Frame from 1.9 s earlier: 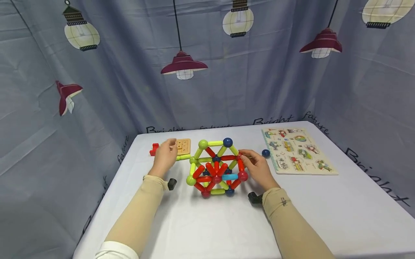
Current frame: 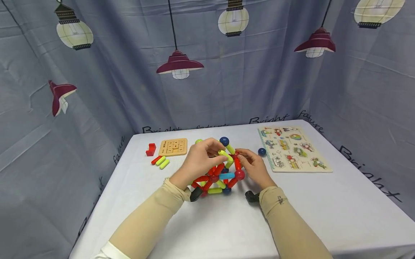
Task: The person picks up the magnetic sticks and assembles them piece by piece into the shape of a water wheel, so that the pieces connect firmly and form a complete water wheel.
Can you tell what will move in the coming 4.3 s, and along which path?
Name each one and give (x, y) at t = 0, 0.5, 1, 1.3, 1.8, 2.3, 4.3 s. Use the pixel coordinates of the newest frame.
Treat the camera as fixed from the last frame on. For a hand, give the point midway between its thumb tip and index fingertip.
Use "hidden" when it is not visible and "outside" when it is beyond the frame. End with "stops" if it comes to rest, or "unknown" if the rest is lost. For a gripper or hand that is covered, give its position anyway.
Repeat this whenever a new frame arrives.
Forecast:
lime green magnetic stick: (226, 156) (233, 168) stops
dark blue magnetic ball: (262, 152) (262, 152) (262, 152) (261, 153) (259, 155) (230, 160) (227, 164)
left hand: (228, 155) (238, 168) (193, 148) (194, 157) stops
right hand: (241, 153) (241, 153) (241, 153) (256, 148) (262, 155) (233, 159) unknown

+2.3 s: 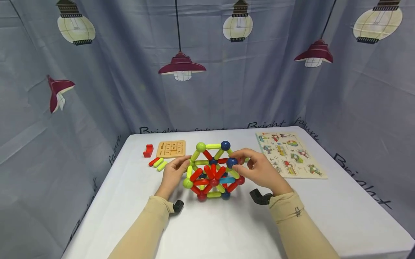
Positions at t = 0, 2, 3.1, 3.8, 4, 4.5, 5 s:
lime green magnetic ball: (246, 158) (246, 158) (243, 129) (200, 163) (199, 165) (198, 169) (203, 170)

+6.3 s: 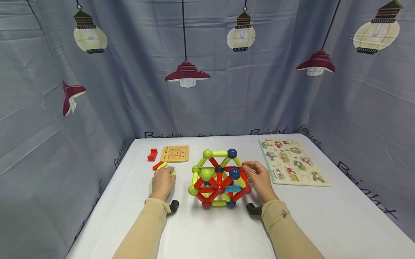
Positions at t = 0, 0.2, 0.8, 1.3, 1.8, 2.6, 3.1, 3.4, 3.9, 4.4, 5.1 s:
lime green magnetic stick: (172, 173) (175, 170) (202, 157) (206, 164) stops
lime green magnetic stick: (162, 165) (162, 165) (162, 165) (162, 165) (168, 167) (178, 169) (208, 148) (221, 156) (226, 158) (231, 161) (232, 162)
left hand: (177, 173) (181, 168) (208, 158) (209, 156) (178, 157) (182, 169) (213, 151) (225, 159) (234, 161) (241, 170) (184, 148)

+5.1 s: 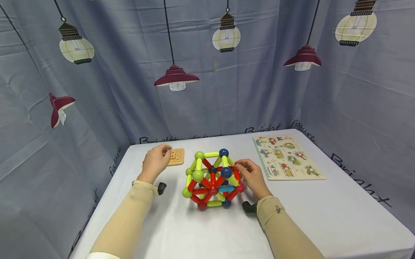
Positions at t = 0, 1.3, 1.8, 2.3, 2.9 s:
red magnetic stick: hidden (177, 155) (208, 166) (212, 171) hidden
left hand: (176, 151) (181, 158) (213, 168) (218, 173) unknown

